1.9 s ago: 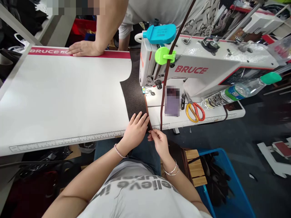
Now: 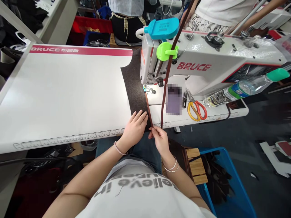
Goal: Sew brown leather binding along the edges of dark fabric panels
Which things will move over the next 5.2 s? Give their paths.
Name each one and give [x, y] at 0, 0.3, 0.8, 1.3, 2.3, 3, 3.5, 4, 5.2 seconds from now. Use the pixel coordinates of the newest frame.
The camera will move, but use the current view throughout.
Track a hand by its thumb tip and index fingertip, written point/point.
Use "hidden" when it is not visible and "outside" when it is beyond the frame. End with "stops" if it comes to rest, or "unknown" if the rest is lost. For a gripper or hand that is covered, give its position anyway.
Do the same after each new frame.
dark fabric panel: [135, 91] [135, 89] [135, 86] [134, 83] [134, 81] [134, 80] [134, 79] [134, 77] [133, 70]
left hand: [145, 124]/[148, 116] [145, 124]/[148, 116] [146, 124]/[148, 117] [145, 125]/[148, 118] [145, 124]/[150, 121] [145, 125]/[150, 121] [144, 125]/[149, 120] [146, 122]/[148, 116] [143, 107]/[145, 100]

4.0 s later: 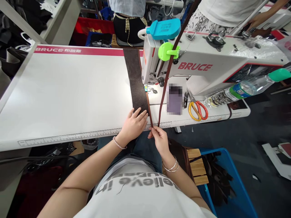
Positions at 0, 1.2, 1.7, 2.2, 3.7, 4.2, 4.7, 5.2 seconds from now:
dark fabric panel: [135, 77] [134, 70] [134, 68] [133, 67] [131, 64] [129, 66] [119, 68] [117, 91]
brown leather binding strip: [159, 121] [161, 121] [161, 121] [165, 116] [167, 116] [167, 112] [166, 114] [163, 124]
left hand: [147, 121]/[149, 115] [144, 107]/[146, 99] [143, 102]/[145, 95] [143, 101]/[146, 96] [142, 98]/[145, 93] [139, 97]/[140, 92] [131, 108]/[132, 99] [128, 153]/[126, 142]
right hand: [152, 128]/[149, 130] [152, 128]/[149, 130] [153, 129]/[150, 131] [142, 116]/[145, 107] [143, 115]/[145, 106] [147, 116]/[146, 111] [143, 104]/[142, 104] [123, 136]/[128, 138]

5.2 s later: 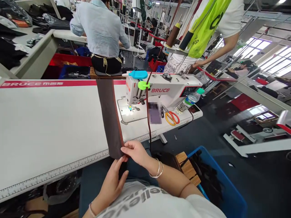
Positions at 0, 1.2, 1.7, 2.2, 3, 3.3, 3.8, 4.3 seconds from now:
dark fabric panel: [109, 112] [102, 108] [100, 109] [101, 109] [106, 108] [108, 110] [111, 111] [113, 113]
brown leather binding strip: [150, 132] [146, 134] [145, 136] [145, 136] [148, 132] stops
yellow and red scissors: [170, 116] [181, 127] [144, 154] [141, 153] [167, 131] [172, 117] [171, 114] [171, 114]
left hand: [124, 170]/[122, 156] [129, 160]/[129, 150] [127, 161]/[128, 151] [129, 162]/[129, 152] [129, 162]/[128, 154] [130, 164]/[130, 155] [132, 164]/[134, 157] [135, 175]/[138, 171]
right hand: [120, 148]/[123, 153] [180, 130]/[178, 122] [148, 163]/[152, 156] [147, 162]/[152, 154] [166, 136]/[170, 135] [172, 118]/[176, 121] [156, 111]/[157, 107] [158, 109]/[160, 108]

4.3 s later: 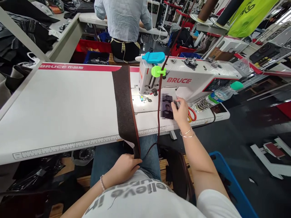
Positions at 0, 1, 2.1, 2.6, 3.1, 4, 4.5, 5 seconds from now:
dark fabric panel: [124, 102] [127, 104] [114, 118] [123, 106] [128, 110] [135, 131] [113, 102] [99, 112]
left hand: [137, 165]/[141, 162] [142, 178]/[141, 181] [116, 137]/[118, 126] [122, 142]/[122, 145] [130, 175]/[130, 178] [124, 123]/[129, 121] [117, 117]/[108, 114] unknown
right hand: [172, 104]/[175, 103] [169, 113]/[171, 108] [124, 150]/[122, 154] [139, 134]/[138, 130] [134, 114]/[142, 105] [145, 145]/[143, 127] [103, 76]/[96, 56] [87, 88]/[88, 70]

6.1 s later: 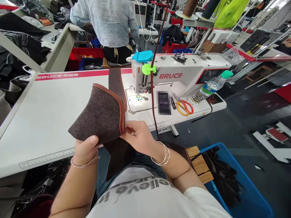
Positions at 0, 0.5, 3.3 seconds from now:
dark fabric panel: [104, 116] [108, 114] [223, 165]
left hand: [92, 134]/[96, 113] [102, 129]/[105, 104] [196, 183]/[204, 171]
right hand: [115, 136]/[115, 136] [120, 125]/[123, 125] [243, 173]/[237, 167]

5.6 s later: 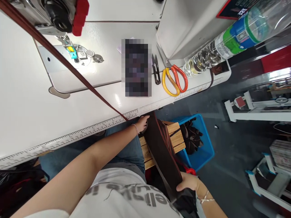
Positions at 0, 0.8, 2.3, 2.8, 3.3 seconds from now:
dark fabric panel: [162, 154] [168, 152] [161, 148] hidden hidden
left hand: [150, 117]/[150, 118] [157, 134]/[157, 135] [156, 142]/[155, 142] [136, 142]/[136, 139] [121, 149]/[124, 142]
right hand: [180, 194]/[169, 182] [188, 175]/[171, 158] unknown

